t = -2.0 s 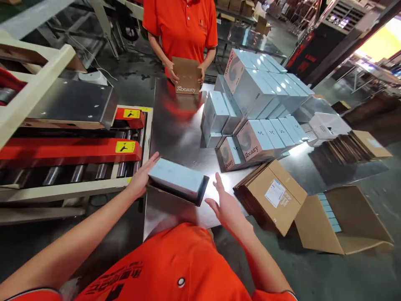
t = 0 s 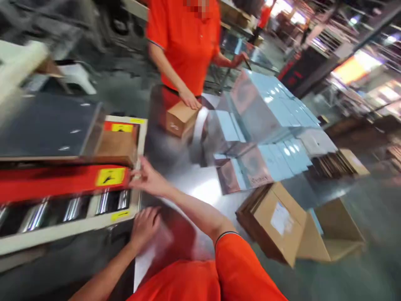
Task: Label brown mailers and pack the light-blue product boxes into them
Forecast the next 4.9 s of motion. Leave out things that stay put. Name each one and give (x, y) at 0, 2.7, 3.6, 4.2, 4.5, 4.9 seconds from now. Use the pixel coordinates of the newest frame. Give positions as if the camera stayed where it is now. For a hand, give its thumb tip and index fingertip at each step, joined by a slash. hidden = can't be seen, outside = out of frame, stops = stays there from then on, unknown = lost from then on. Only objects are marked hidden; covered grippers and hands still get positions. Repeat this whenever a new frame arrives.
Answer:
brown cardboard mailer: (281, 221) (191, 219) (168, 236) (177, 233) (192, 240) (194, 237)
light-blue product box: (232, 176) (232, 176) (209, 181) (218, 182) (189, 234) (193, 236)
left hand: (158, 214)/(160, 209) (157, 249)/(148, 237) (142, 219)/(144, 209) (158, 213)/(159, 204) (171, 217)/(167, 216) (190, 246)/(194, 219)
right hand: (136, 181)/(139, 159) (225, 217)/(225, 199) (226, 195)/(229, 192) (240, 232)/(241, 204) (227, 245)/(234, 213) (211, 236)/(207, 219)

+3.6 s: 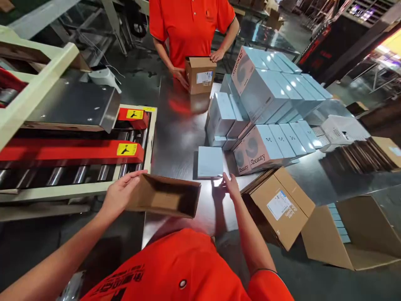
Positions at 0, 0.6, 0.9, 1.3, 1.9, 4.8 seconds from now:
brown cardboard mailer: (164, 196) (171, 197) (182, 207) (186, 207) (181, 157) hidden
light-blue product box: (210, 162) (210, 155) (184, 198) (190, 203) hidden hidden
brown cardboard mailer: (283, 206) (283, 206) (283, 206) (283, 206) (283, 206) (170, 178)
left hand: (141, 177)/(146, 172) (154, 174)/(158, 170) (165, 180)/(164, 181) (183, 207)/(187, 186) (156, 168)/(158, 163) unknown
right hand: (222, 172)/(227, 172) (221, 191)/(227, 172) (213, 207)/(222, 181) (204, 204)/(200, 189) (193, 175)/(204, 157) (190, 195)/(183, 185)

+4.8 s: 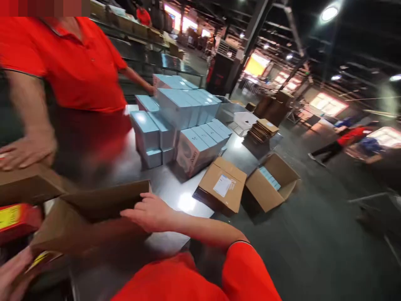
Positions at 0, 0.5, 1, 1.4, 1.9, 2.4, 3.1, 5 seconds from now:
brown cardboard mailer: (94, 219) (107, 233) (118, 246) (135, 227) (135, 222) (3, 187) hidden hidden
light-blue product box: (189, 151) (187, 154) (121, 221) (134, 231) hidden hidden hidden hidden
brown cardboard mailer: (223, 184) (223, 184) (223, 184) (223, 184) (223, 184) (223, 184) (222, 187) (125, 212)
right hand: (131, 223)/(118, 218) (194, 155)/(199, 146) (158, 222)/(150, 205) (153, 216)/(152, 197) (154, 236)/(155, 211) (51, 189)/(38, 166) (214, 207)/(210, 193) (163, 186)/(166, 177)

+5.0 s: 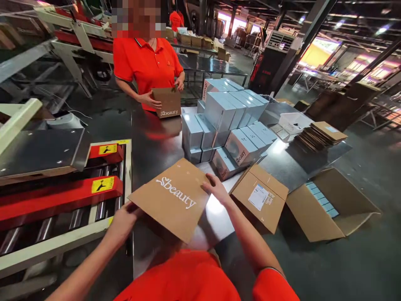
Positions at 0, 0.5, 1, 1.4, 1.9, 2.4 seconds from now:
brown cardboard mailer: (172, 197) (168, 217) (177, 219) (177, 215) (175, 230) (188, 218)
light-blue product box: (223, 163) (223, 163) (221, 161) (200, 168) (174, 228) (191, 219)
left hand: (150, 206)/(148, 199) (136, 197)/(148, 190) (157, 192)/(157, 183) (153, 194)/(157, 194) (161, 208)/(155, 212) (185, 214)/(189, 199)
right hand: (202, 183)/(205, 174) (186, 228)/(185, 230) (219, 172)/(220, 164) (219, 187)/(219, 170) (197, 228)/(203, 192) (203, 222)/(197, 212)

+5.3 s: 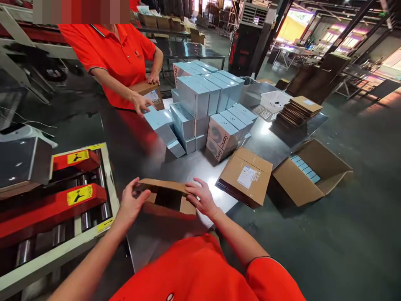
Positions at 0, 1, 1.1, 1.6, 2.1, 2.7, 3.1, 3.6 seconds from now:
brown cardboard mailer: (167, 199) (141, 206) (141, 206) (152, 205) (152, 211) (155, 210) (160, 205) (169, 201)
light-blue product box: (221, 136) (221, 136) (221, 136) (187, 171) (177, 182) (189, 156) (159, 205) (172, 204)
right hand: (187, 196)/(184, 189) (181, 170)/(175, 162) (212, 138)/(214, 128) (201, 187)/(192, 184) (192, 178)/(192, 174) (201, 172)/(207, 159) (195, 205)/(190, 187) (187, 197)/(184, 186)

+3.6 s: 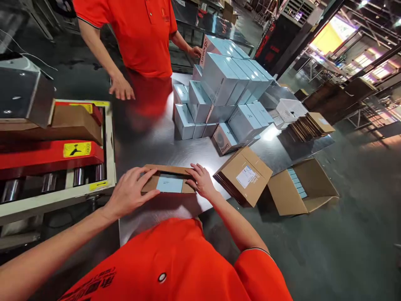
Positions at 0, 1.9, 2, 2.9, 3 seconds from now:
brown cardboard mailer: (247, 176) (242, 173) (240, 175) (167, 175) (170, 176)
right hand: (186, 181)/(185, 170) (238, 193)/(246, 192) (235, 193)/(242, 191) (190, 176)/(186, 168) (194, 177)/(187, 173)

